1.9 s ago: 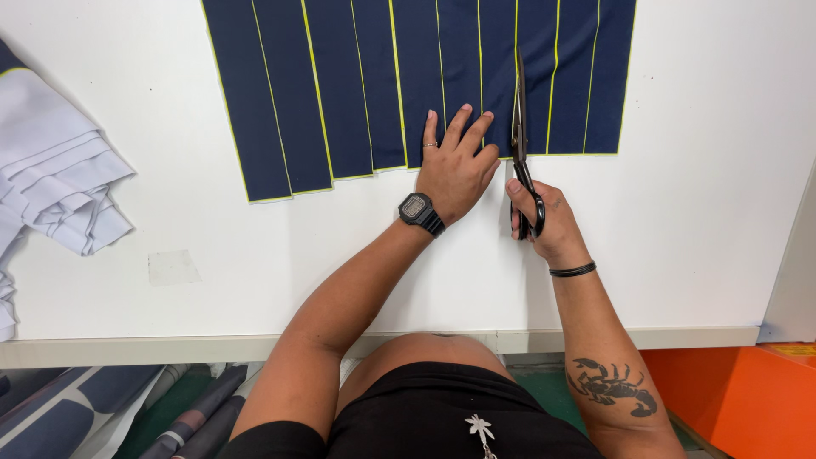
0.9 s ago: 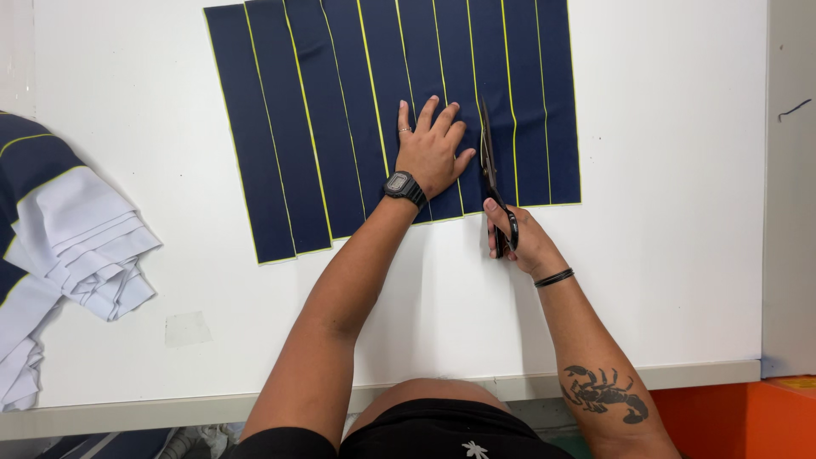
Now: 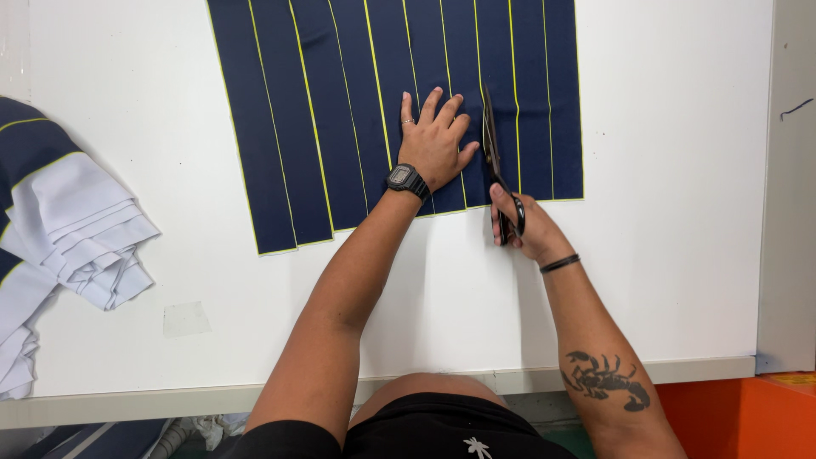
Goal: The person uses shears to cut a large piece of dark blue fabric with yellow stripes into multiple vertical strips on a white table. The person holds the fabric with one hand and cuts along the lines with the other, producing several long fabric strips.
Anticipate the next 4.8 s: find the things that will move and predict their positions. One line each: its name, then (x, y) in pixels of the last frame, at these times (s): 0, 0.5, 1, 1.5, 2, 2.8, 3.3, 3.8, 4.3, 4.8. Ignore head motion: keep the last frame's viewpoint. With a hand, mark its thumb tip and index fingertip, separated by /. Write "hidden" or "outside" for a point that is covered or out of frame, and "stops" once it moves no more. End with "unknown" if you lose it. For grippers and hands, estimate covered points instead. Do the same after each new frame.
black-handled shears: (495, 166) (492, 149) (491, 152) (490, 116) (487, 119) (488, 94) (489, 57) (491, 45) (491, 30) (484, 16)
navy fabric with yellow stripes: (400, 108) (401, 109) (400, 105) (401, 100) (399, 100) (400, 93) (400, 89) (400, 86) (400, 76) (394, 91)
left hand: (473, 145)/(464, 124) (474, 144)/(465, 122) (474, 144)/(465, 122) (474, 141)/(465, 118) (475, 139)/(464, 117) (474, 139)/(465, 116) (476, 138)/(466, 116) (476, 137)/(466, 115) (476, 133)/(467, 109) (465, 12)/outside
right hand: (494, 183)/(495, 216) (492, 165)/(494, 198) (481, 172)/(492, 201) (490, 128)/(490, 169) (483, 132)/(492, 168) (480, 103)/(492, 139) (490, 60)/(492, 110) (492, 46)/(493, 99) (479, 37)/(493, 78) (482, 19)/(485, 77)

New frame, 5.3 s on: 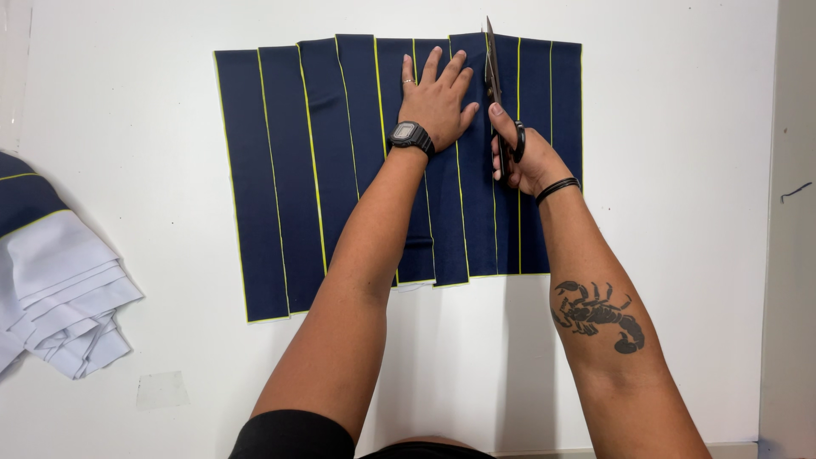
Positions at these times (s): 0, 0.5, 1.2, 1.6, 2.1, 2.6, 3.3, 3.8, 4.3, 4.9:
black-handled shears: (496, 98) (498, 104) (535, 389) (514, 345) (513, 339) (513, 335) (510, 340) (510, 317) (508, 318) (509, 296)
navy fabric with yellow stripes: (405, 166) (405, 165) (398, 206) (402, 220) (398, 226) (396, 223) (397, 222) (395, 216) (396, 214) (397, 208)
left hand: (474, 106)/(467, 69) (474, 107)/(467, 70) (487, 238)/(486, 215) (482, 296)/(481, 281) (483, 292)/(481, 281) stops
right hand: (495, 101)/(497, 149) (488, 112)/(501, 148) (550, 425)/(528, 440) (524, 379)/(512, 398) (519, 369)/(510, 389) (517, 364)/(513, 386) (503, 372)/(508, 394) (511, 342)/(508, 368) (502, 346)/(508, 370) (510, 318)/(503, 346)

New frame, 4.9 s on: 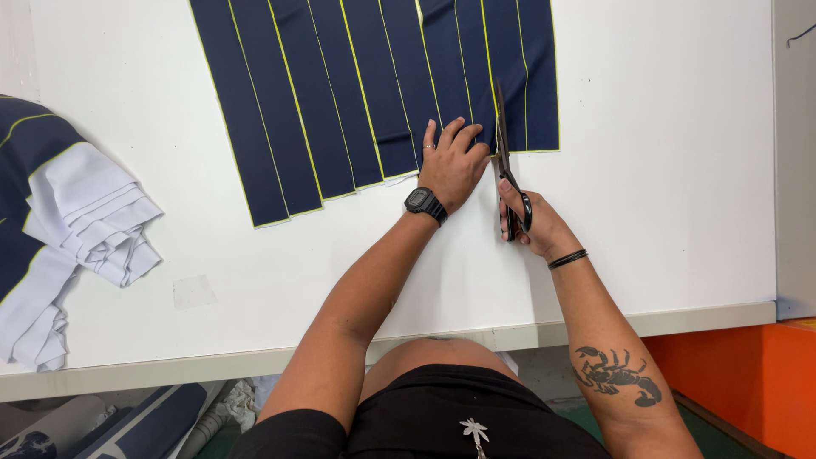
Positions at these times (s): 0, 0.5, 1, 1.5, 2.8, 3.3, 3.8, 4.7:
black-handled shears: (504, 158) (503, 161) (502, 143) (503, 147) (498, 128) (498, 125) (497, 100) (493, 88)
navy fabric with yellow stripes: (385, 83) (385, 86) (379, 78) (380, 77) (380, 79) (378, 76) (378, 72) (377, 67)
left hand: (487, 160)/(483, 154) (486, 159)/(482, 153) (485, 156)/(483, 150) (485, 155)/(482, 148) (480, 112)/(468, 87) stops
right hand: (504, 178)/(503, 212) (497, 185)/(509, 216) (504, 158)/(503, 195) (501, 167)/(510, 199) (497, 145)/(502, 181) (500, 140)/(504, 179) (497, 111)/(500, 155) (495, 97)/(497, 143)

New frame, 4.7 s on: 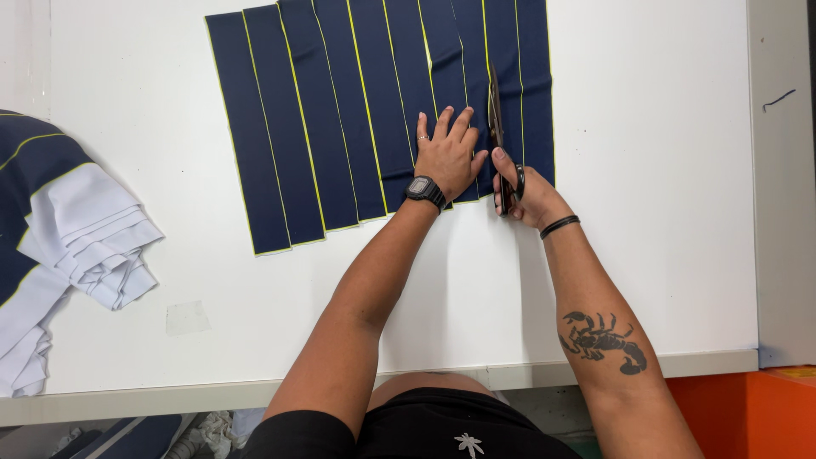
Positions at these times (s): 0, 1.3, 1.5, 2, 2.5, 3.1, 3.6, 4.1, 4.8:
black-handled shears: (497, 138) (500, 106) (496, 98) (497, 103) (495, 84) (493, 75) (494, 59) (492, 41) (490, 47)
left hand: (483, 154)/(473, 137) (483, 153)/(475, 135) (482, 153)/(472, 136) (484, 151)/(474, 134) (479, 75)/(475, 50) (480, 74)/(472, 54) (479, 73)/(472, 52) stops
right hand: (499, 146)/(499, 188) (501, 111)/(503, 158) (495, 101)/(499, 146) (489, 110)/(499, 144) (497, 85)/(496, 133) (488, 84)/(497, 126) (496, 63)/(498, 114) (492, 44)/(495, 95) (485, 51)/(497, 93)

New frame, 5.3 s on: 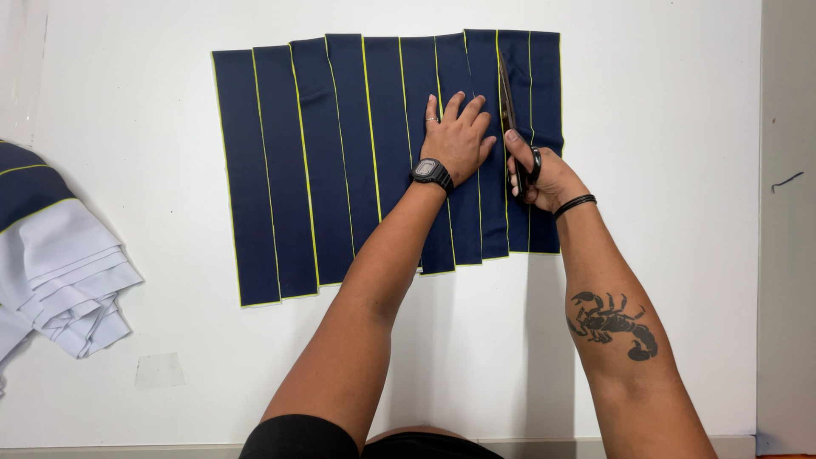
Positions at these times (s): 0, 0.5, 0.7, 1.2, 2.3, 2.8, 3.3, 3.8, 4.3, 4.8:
black-handled shears: (511, 122) (511, 100) (511, 101) (507, 105) (539, 120) (606, 417) (564, 421) (546, 364) (547, 344) (546, 347)
navy fabric with yellow stripes: (390, 159) (394, 160) (393, 160) (393, 160) (395, 163) (421, 203) (421, 242) (396, 220) (398, 229) (396, 234)
left hand: (492, 139)/(485, 117) (492, 143)/(487, 122) (492, 143)/(487, 122) (492, 144)/(485, 122) (493, 144)/(486, 121) (562, 317)/(554, 273) (535, 342)/(533, 310) (512, 305)/(509, 291) stops
right hand: (509, 126)/(515, 165) (512, 103)/(515, 150) (511, 107)/(517, 150) (507, 108)/(512, 148) (539, 154)/(532, 186) (595, 455)/(575, 458) outside (558, 390)/(543, 406) (557, 375)/(546, 391) (554, 377)/(546, 394)

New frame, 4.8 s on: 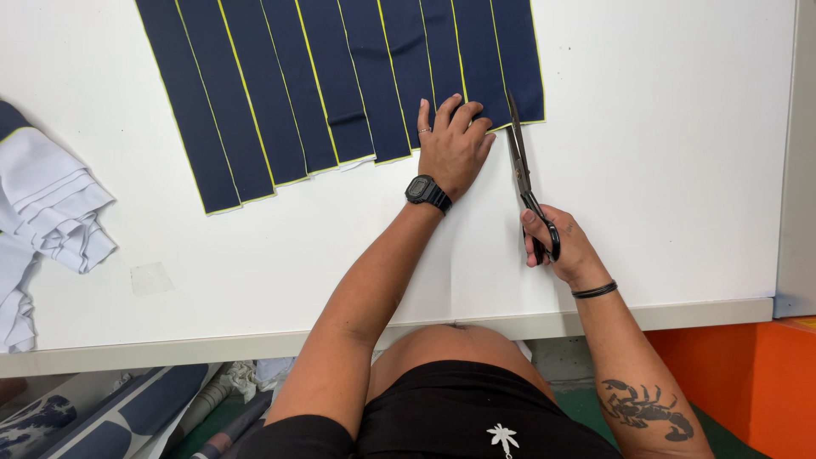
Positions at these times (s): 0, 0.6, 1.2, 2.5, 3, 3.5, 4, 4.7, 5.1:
black-handled shears: (524, 181) (525, 184) (526, 178) (520, 167) (520, 155) (515, 142) (516, 145) (511, 121) (513, 123)
right hand: (526, 208)/(526, 231) (523, 212)/(525, 233) (528, 202)/(529, 230) (515, 194)/(521, 220) (521, 177)/(522, 210) (512, 167)/(521, 197) (514, 168)/(519, 199) (511, 143)/(517, 177) (505, 146)/(519, 177)

